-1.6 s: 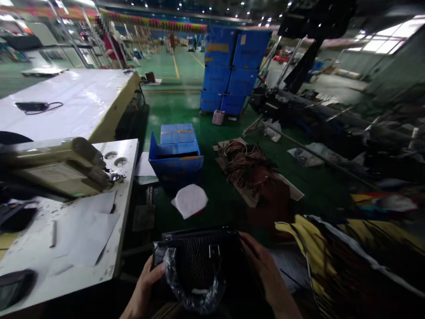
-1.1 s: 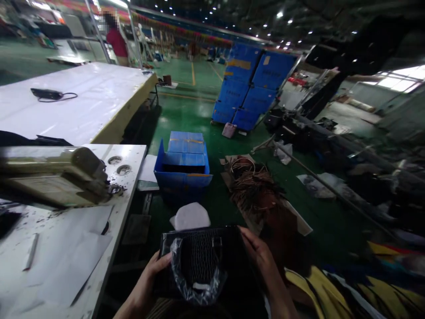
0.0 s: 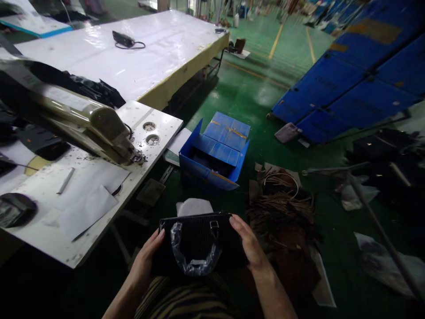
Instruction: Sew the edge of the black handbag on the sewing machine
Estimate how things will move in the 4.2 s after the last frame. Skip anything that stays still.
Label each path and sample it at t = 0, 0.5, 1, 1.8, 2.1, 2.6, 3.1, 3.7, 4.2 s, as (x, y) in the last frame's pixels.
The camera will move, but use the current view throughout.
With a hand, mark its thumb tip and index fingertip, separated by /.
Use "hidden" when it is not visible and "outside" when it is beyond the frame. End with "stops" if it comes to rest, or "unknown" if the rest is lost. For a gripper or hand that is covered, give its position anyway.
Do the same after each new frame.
black handbag with plastic-wrapped handles: (198, 245) (182, 232) (161, 218) (146, 204) (130, 201) (119, 199) (107, 191) (139, 159) (159, 138)
left hand: (167, 229)/(169, 225) (147, 214)/(155, 211) (125, 200)/(134, 195) (113, 185)/(125, 182) (110, 188)/(122, 195) (95, 193)/(106, 196) unknown
right hand: (231, 217)/(224, 213) (212, 209)/(214, 205) (194, 203)/(196, 199) (177, 188)/(185, 185) (151, 183)/(161, 176) (138, 179)/(148, 171) (135, 171)/(142, 165) (151, 134)/(154, 137) (167, 119)/(168, 124)

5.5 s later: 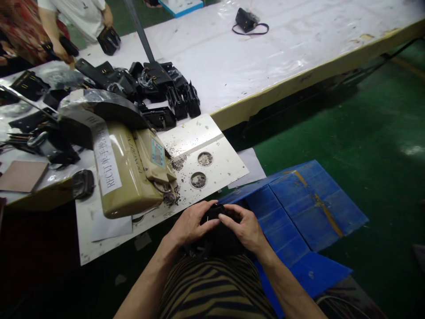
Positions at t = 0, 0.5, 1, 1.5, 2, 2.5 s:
black handbag with plastic-wrapped handles: (214, 234) (219, 229) (222, 229) (225, 228) (222, 231) (222, 231)
left hand: (219, 222)/(219, 203) (222, 211)/(221, 202) (226, 208)/(223, 201) (228, 211)/(224, 203) (223, 220)/(222, 204) (224, 215)/(221, 202)
right hand: (220, 215)/(220, 209) (225, 213)/(221, 205) (229, 210)/(225, 205) (231, 213)/(227, 205) (231, 212)/(225, 207) (229, 208)/(224, 206)

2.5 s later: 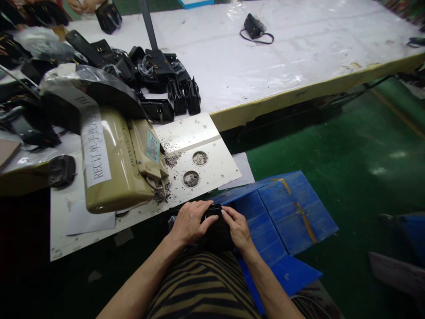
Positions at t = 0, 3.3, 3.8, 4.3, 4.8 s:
black handbag with plastic-wrapped handles: (212, 232) (223, 230) (179, 240) (166, 242) (158, 243)
left hand: (216, 217)/(214, 203) (194, 200)/(197, 188) (177, 207)/(187, 204) (167, 228)/(174, 218) (151, 246)/(158, 235)
right hand: (222, 210)/(216, 207) (247, 216)/(247, 193) (198, 231)/(207, 218) (183, 237)/(186, 228) (168, 235)/(167, 228)

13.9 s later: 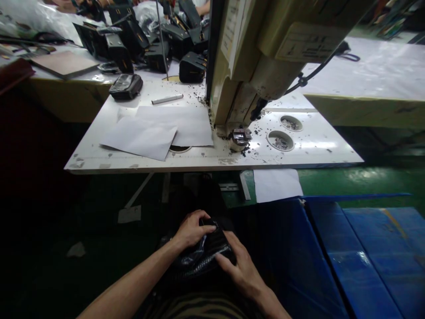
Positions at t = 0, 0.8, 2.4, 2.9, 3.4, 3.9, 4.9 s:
black handbag with plastic-wrapped handles: (203, 255) (206, 260) (212, 264) (225, 255) (234, 254) (235, 256) (219, 250)
left hand: (212, 227)/(211, 224) (216, 235)/(218, 230) (214, 242)/(218, 228) (186, 235)/(184, 217) (205, 237)/(207, 222) (210, 248)/(214, 228) (201, 221)/(204, 226)
right hand: (218, 255)/(214, 232) (224, 249)/(217, 238) (227, 237)/(217, 234) unknown

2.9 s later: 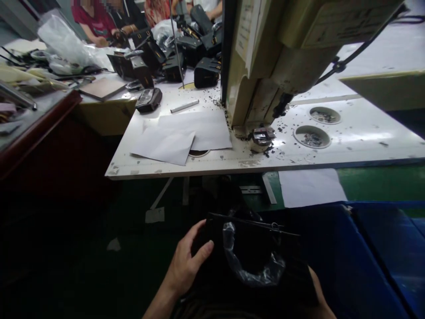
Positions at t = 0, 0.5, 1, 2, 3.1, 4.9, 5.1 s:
black handbag with plastic-wrapped handles: (252, 264) (263, 264) (264, 266) (246, 259) (323, 302) (275, 212) (273, 215)
left hand: (209, 239)/(206, 221) (230, 244)/(230, 227) (235, 255)/(239, 235) (224, 226)/(227, 231) (303, 234)/(298, 231) (276, 183)/(274, 171) (270, 182)/(272, 172)

